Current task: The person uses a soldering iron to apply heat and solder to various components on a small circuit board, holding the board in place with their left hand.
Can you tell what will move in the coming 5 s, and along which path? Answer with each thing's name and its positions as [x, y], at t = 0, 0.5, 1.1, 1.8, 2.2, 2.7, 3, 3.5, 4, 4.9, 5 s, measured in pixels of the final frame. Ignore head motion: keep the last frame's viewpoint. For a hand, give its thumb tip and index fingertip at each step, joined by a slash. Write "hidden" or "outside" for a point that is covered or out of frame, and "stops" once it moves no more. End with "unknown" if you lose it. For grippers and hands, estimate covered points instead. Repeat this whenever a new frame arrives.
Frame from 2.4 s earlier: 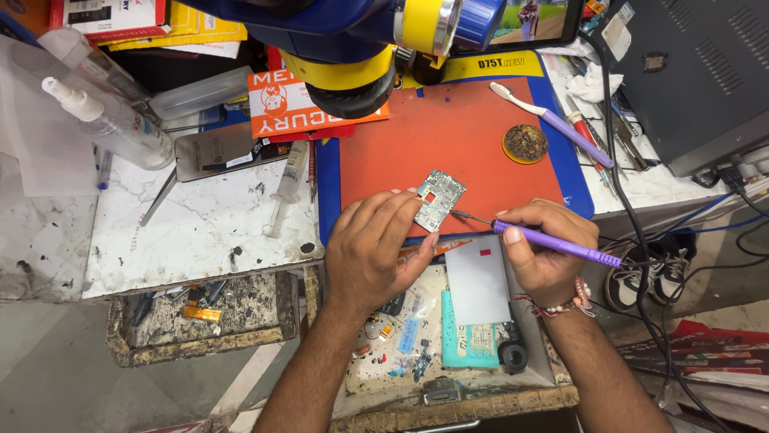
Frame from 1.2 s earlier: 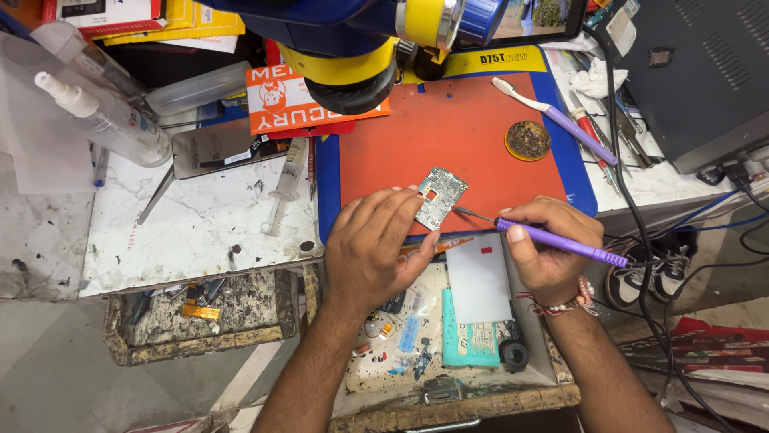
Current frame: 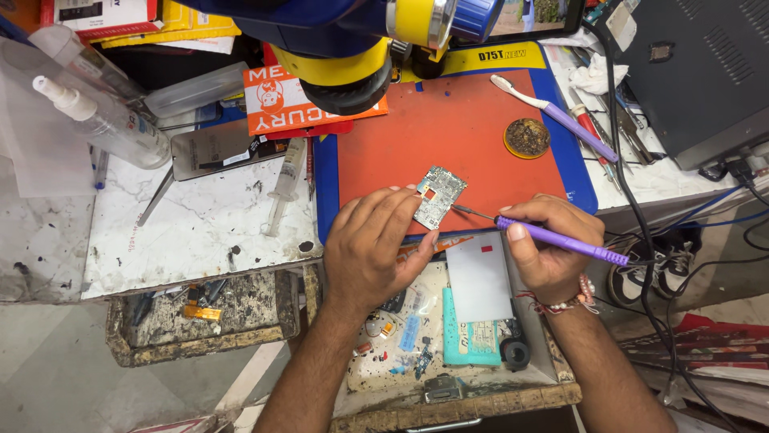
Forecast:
purple soldering iron: [547, 236] [545, 235] [548, 237] [550, 238] [550, 236] [550, 237] [551, 237] [636, 166] [627, 151] [608, 173] [602, 179]
right hand: [512, 220]/[511, 212] [512, 221]/[511, 213] [515, 221]/[514, 213] [516, 221]/[516, 212] [517, 220]/[514, 211] [517, 221]/[516, 213] [518, 220]/[515, 212] [609, 152]/[604, 147] [598, 131]/[593, 136] [579, 148]/[580, 149] [573, 156]/[571, 152]

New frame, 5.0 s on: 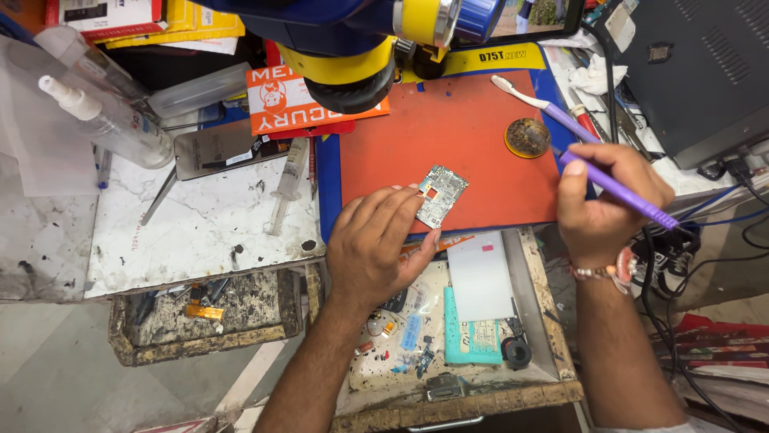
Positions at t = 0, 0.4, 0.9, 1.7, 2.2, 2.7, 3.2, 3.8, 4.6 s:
purple soldering iron: [603, 179] [549, 238] [546, 242] stops
right hand: [575, 156]/[573, 153] [516, 224]/[514, 214] [511, 223]/[512, 217] stops

